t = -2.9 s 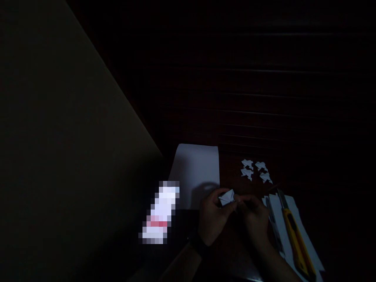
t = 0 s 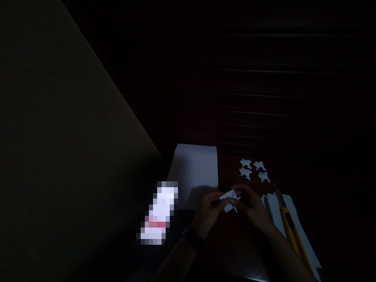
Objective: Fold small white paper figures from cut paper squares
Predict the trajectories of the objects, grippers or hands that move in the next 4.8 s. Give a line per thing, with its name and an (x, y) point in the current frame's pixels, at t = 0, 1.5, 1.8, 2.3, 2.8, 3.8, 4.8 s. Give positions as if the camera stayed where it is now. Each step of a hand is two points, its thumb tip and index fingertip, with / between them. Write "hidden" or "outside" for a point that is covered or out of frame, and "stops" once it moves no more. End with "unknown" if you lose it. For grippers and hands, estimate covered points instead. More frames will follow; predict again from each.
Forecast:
small white folded paper figure: (230, 201) (224, 203) (223, 199) (225, 193) (223, 194) (222, 196) (220, 196)
left hand: (228, 198)/(228, 197) (231, 205)/(230, 198) (228, 201)/(227, 194) (227, 197)/(222, 185) (226, 197)/(222, 189) (223, 201)/(223, 198) (223, 198)/(223, 197)
right hand: (232, 198)/(233, 190) (231, 204)/(230, 199) (232, 201)/(231, 200) (232, 199)/(232, 195) (232, 198)/(229, 196) (240, 208)/(229, 201) (236, 209)/(225, 203)

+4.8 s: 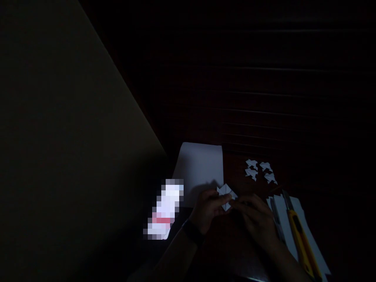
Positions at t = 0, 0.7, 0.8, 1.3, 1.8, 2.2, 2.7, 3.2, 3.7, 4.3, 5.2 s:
small white folded paper figure: (227, 196) (227, 194) (227, 194) (226, 195) (226, 199) (227, 197) (231, 199) (236, 199) (236, 200) (232, 197) (230, 198)
left hand: (229, 197)/(230, 197) (229, 193)/(227, 195) (229, 193)/(227, 193) (229, 193)/(228, 194) (231, 196)/(229, 197) (230, 194)/(231, 194) (235, 195)/(234, 194) (237, 199)/(237, 199) (240, 201)/(241, 199) (238, 201)/(237, 197) (232, 197)/(232, 189)
right hand: (243, 209)/(232, 203) (233, 200)/(232, 205) (233, 200)/(231, 204) (235, 201)/(233, 205) (235, 202)/(235, 209) (236, 198)/(233, 201) (241, 197)/(237, 197) (245, 194)/(241, 200) (241, 197)/(244, 192) (242, 197)/(246, 190) (242, 206)/(237, 198)

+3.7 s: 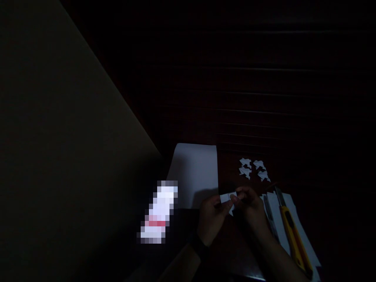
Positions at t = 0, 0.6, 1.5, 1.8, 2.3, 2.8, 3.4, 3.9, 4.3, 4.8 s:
small white folded paper figure: (229, 200) (226, 197) (224, 197) (224, 197) (222, 194) (223, 194) (224, 200) stops
left hand: (233, 201)/(235, 198) (232, 201)/(231, 196) (226, 197)/(225, 189) (224, 196)/(219, 182) (224, 195)/(219, 187) (225, 193)/(224, 191) (225, 194)/(223, 196) (225, 195)/(223, 192) (226, 196)/(225, 187) (231, 207)/(229, 188)
right hand: (235, 196)/(238, 191) (235, 196)/(240, 189) (235, 205)/(231, 197) (233, 205)/(229, 196) (232, 203)/(229, 197) (236, 207)/(226, 197) (235, 203)/(229, 200) (235, 198)/(232, 198) (235, 197)/(232, 197) (233, 200)/(230, 202)

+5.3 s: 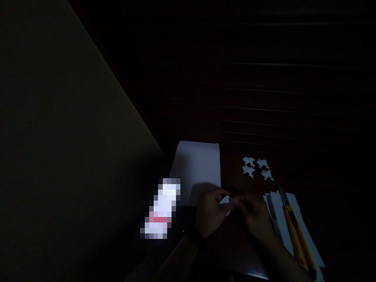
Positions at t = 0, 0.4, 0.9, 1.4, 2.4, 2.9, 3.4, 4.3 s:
small white folded paper figure: (226, 202) (226, 205) (226, 206) (229, 198) (231, 205) (233, 200) (232, 198) (236, 202)
left hand: (233, 204)/(232, 195) (232, 205)/(230, 193) (233, 206)/(230, 194) (236, 202)/(231, 190) (230, 198)/(228, 205) (231, 197)/(230, 200) (230, 199)/(229, 202) (224, 217)/(222, 196)
right hand: (235, 200)/(232, 203) (233, 197)/(233, 199) (233, 198)/(233, 200) (238, 196)/(240, 190) (237, 201)/(239, 189) (235, 198)/(235, 185) (235, 197)/(233, 186) (237, 215)/(234, 207)

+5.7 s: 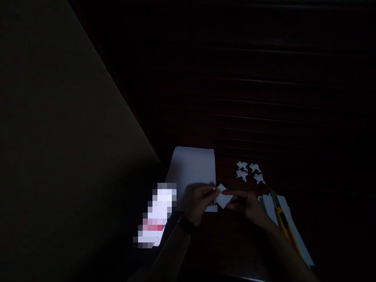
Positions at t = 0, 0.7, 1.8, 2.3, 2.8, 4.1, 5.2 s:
small white folded paper figure: (223, 197) (219, 194) (224, 194) (224, 189) stops
left hand: (219, 191)/(219, 191) (217, 190)/(218, 185) (221, 191)/(224, 193) (226, 201)/(224, 187) (227, 201)/(222, 192) (224, 192)/(225, 193) (224, 192)/(223, 194)
right hand: (229, 206)/(224, 194) (225, 199)/(222, 194) (228, 195)/(226, 191) (232, 195)/(229, 191) (233, 195)/(232, 192) (230, 193)/(231, 193) (231, 192)/(233, 194)

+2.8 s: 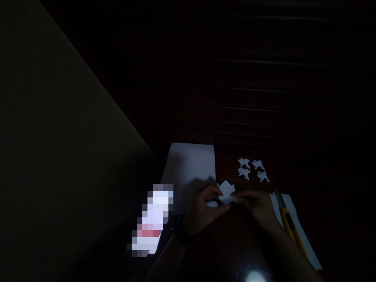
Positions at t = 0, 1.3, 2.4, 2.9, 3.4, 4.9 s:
left hand: (229, 207)/(223, 196) (226, 197)/(227, 197) (225, 196)/(224, 198) (226, 197)/(224, 200) (228, 198)/(219, 186) (226, 196)/(220, 184)

